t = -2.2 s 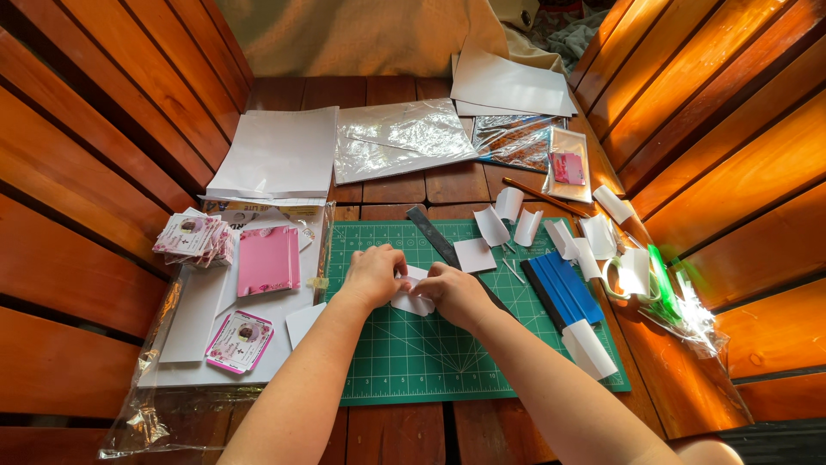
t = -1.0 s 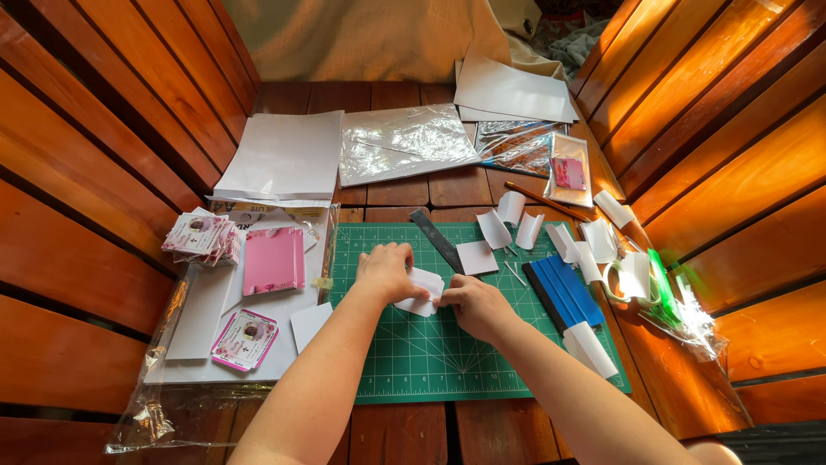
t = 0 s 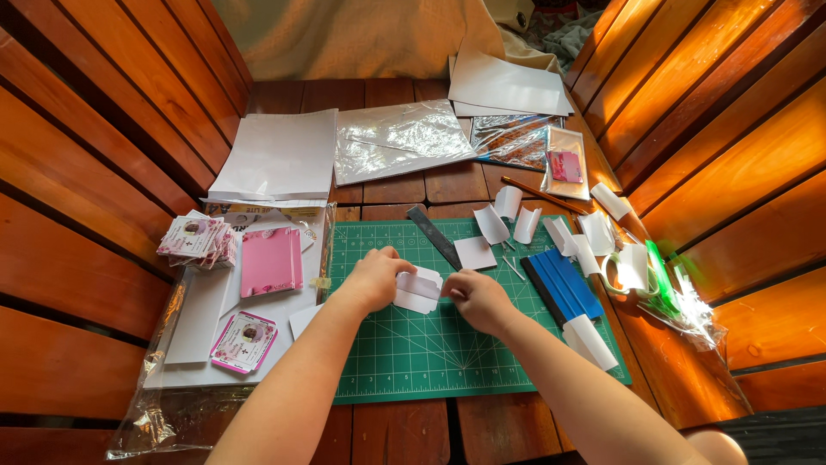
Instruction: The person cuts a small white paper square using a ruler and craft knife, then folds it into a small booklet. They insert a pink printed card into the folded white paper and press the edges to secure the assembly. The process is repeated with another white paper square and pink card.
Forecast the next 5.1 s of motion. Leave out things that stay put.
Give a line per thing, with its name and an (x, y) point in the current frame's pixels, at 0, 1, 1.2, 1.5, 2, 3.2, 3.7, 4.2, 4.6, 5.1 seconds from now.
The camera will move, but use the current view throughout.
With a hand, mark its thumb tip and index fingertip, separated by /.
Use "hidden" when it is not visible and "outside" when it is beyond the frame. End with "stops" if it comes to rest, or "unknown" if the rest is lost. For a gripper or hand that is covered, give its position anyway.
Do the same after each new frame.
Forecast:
pink printed card with white back: (417, 289) (432, 300) (433, 301) (433, 304) (431, 304) (412, 254) (430, 253) stops
thick white square: (475, 252) (473, 255) (474, 254) (472, 257) (479, 286) (460, 302) (447, 265) (443, 266) stops
left hand: (396, 282)/(410, 277) (424, 298)/(400, 289) (435, 312)/(403, 294) (438, 323)/(408, 298) (436, 332)/(412, 287) (405, 259)/(404, 253) (417, 266)/(432, 252) (416, 257)/(433, 249) stops
right hand: (452, 293)/(443, 296) (482, 272)/(468, 241) (473, 274)/(466, 233) (467, 287)/(472, 232) (468, 287)/(452, 260) (448, 280)/(444, 272) (458, 256)/(464, 247) (450, 260)/(461, 247) stops

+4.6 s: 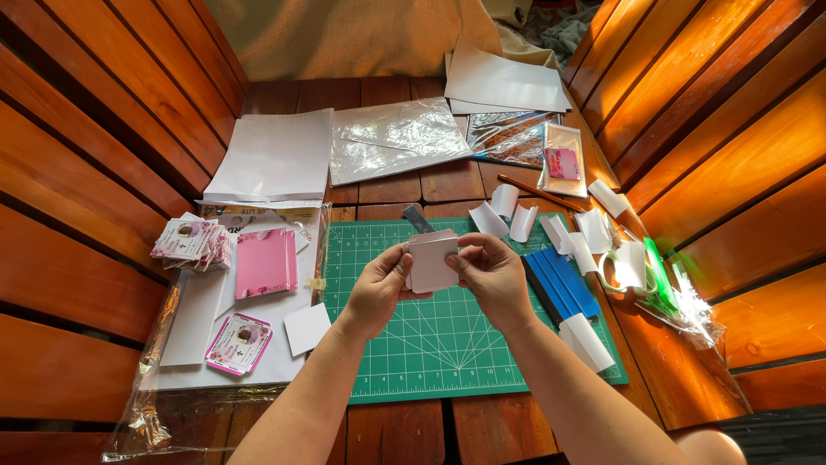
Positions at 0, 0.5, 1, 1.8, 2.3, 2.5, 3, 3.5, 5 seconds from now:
pink printed card with white back: (425, 254) (423, 256) (413, 251) (422, 253) (423, 253) (423, 253) (423, 251) (426, 247) (423, 234)
thick white square: (434, 265) (432, 266) (443, 263) (434, 262) (433, 262) (433, 262) (432, 261) (435, 255) (425, 241)
left hand: (408, 254)/(424, 247) (403, 254)/(420, 248) (403, 256)/(414, 240) (403, 262)/(419, 242) (403, 261)/(418, 245) (404, 260)/(419, 244) (402, 258)/(416, 243) (405, 253)/(420, 237) (412, 242)/(418, 221)
right hand: (445, 258)/(454, 245) (446, 259)/(452, 245) (462, 259)/(465, 243) (450, 259)/(455, 243) (449, 259)/(455, 241) (449, 259)/(455, 241) (448, 257)/(454, 240) (448, 249)/(455, 234) (443, 236)/(453, 218)

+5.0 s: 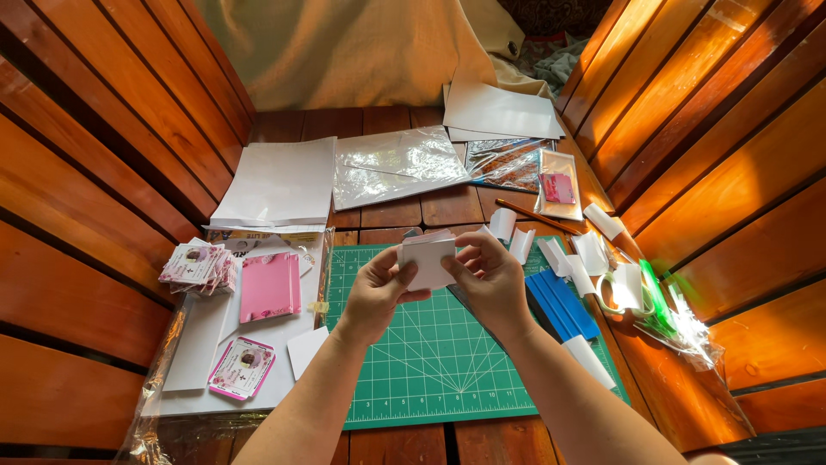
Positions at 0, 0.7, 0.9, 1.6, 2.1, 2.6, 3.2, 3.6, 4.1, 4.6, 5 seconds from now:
pink printed card with white back: (425, 258) (420, 261) (419, 261) (418, 264) (423, 271) (425, 274) (427, 275) (424, 274) stops
left hand: (414, 266)/(420, 246) (401, 263)/(408, 249) (398, 263)/(406, 249) (402, 266)/(407, 251) (408, 275)/(412, 257) (411, 279)/(415, 260) (413, 278)/(416, 259) (406, 273)/(411, 257) stops
right hand: (445, 260)/(454, 243) (447, 278)/(452, 251) (438, 298)/(444, 260) (440, 295)/(445, 262) (446, 267)/(453, 247) (446, 263)/(446, 254) (447, 266)/(447, 252) (446, 263)/(441, 248) (446, 268)/(442, 244) (442, 302)/(437, 244) (442, 300)/(438, 243)

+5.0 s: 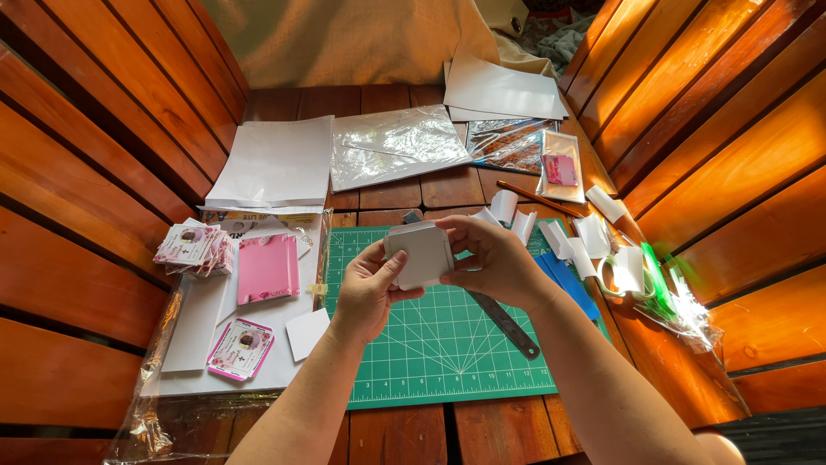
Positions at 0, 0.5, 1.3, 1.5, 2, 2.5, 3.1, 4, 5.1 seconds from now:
pink printed card with white back: (418, 254) (417, 255) (419, 253) (421, 252) (432, 253) (428, 255) (429, 256) (432, 265) (422, 268)
white peel-off backing paper: hidden hidden hidden hidden hidden (434, 277) (434, 279) (445, 287) (465, 253)
left hand: (401, 253)/(407, 240) (401, 254)/(406, 242) (401, 252)/(407, 241) (404, 253)/(410, 239) (417, 257)/(424, 238) (421, 256)/(424, 242) (432, 263)/(433, 253) (430, 284)/(435, 274) (409, 272)/(412, 265)
right hand: (443, 283)/(439, 224) (443, 287)/(440, 219) (452, 260)/(445, 213) (448, 264)/(445, 213) (447, 250)/(445, 242) (441, 260)/(442, 253) (437, 261)/(437, 255) (432, 268)/(450, 255) (475, 255)/(471, 253)

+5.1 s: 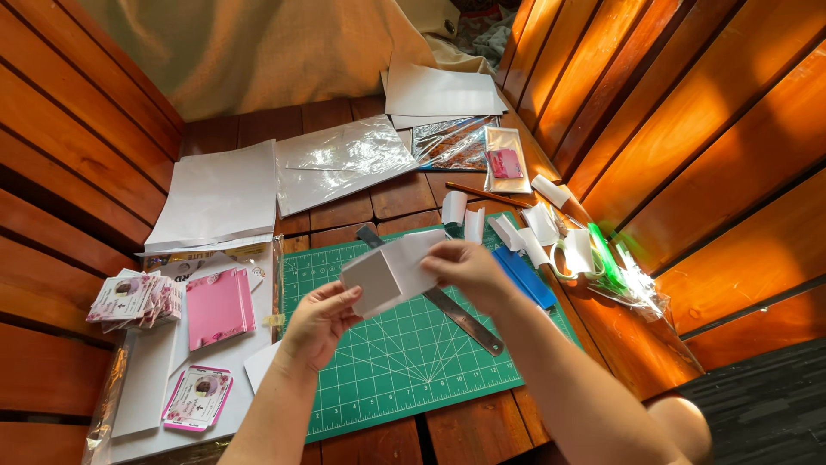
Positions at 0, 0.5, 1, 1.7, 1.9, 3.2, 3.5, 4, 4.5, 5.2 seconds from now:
pink printed card with white back: (373, 283) (378, 275) (376, 293) (361, 303) (367, 295) (360, 299) (369, 295) stops
white peel-off backing paper: (417, 260) (424, 243) stops
blue plastic squeegee: (524, 276) (524, 276) (499, 280) (364, 297) (377, 290) (359, 301) (378, 295) (380, 287) (368, 290) (373, 302)
left hand: (360, 289)/(362, 281) (363, 290)/(370, 284) (363, 313)/(368, 307) (361, 304)/(359, 302) stops
right hand: (423, 262)/(421, 260) (502, 243)/(511, 241) (493, 283)/(523, 247) (366, 290)/(385, 258) (382, 283)/(403, 254) (366, 289)/(388, 258) (386, 283)/(407, 252) (388, 275)/(410, 244) (383, 286)/(378, 286) (402, 297)/(391, 293)

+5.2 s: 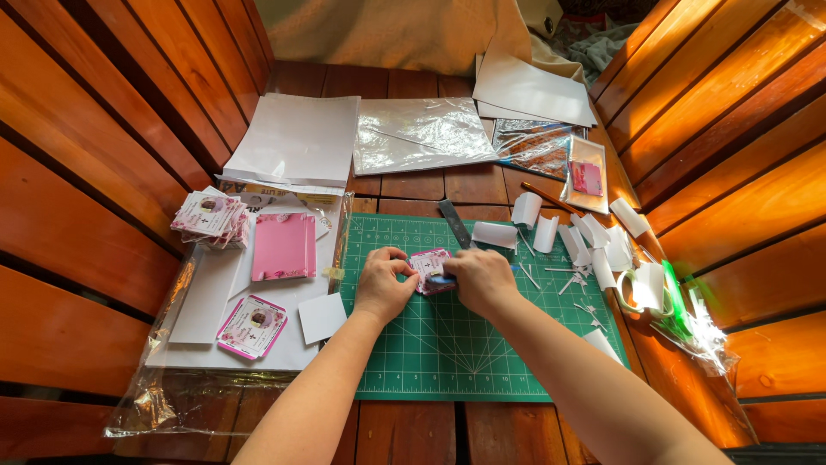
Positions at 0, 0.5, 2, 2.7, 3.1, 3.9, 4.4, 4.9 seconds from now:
pink printed card with white back: (432, 270) (429, 267) (427, 274) (427, 274) (438, 274) (439, 271) (466, 219) (473, 196)
thick white square: hidden hidden hidden hidden hidden hidden (465, 223) (471, 198)
blue plastic squeegee: (454, 279) (459, 277) (450, 254) (454, 274) (465, 300) (557, 289) (548, 297) hidden
left hand: (417, 276)/(414, 277) (415, 276)/(413, 276) (408, 276)/(409, 278) (407, 273)/(420, 263) (417, 271)/(420, 259) (435, 264)/(421, 254) (458, 216)/(460, 200) (444, 182)/(452, 173)
right hand: (458, 281)/(449, 275) (449, 281)/(445, 278) (440, 260)/(433, 253) (439, 284)/(440, 272) (456, 304)/(451, 300) (530, 270)/(549, 241) (512, 196)/(489, 216) (483, 192)/(476, 183)

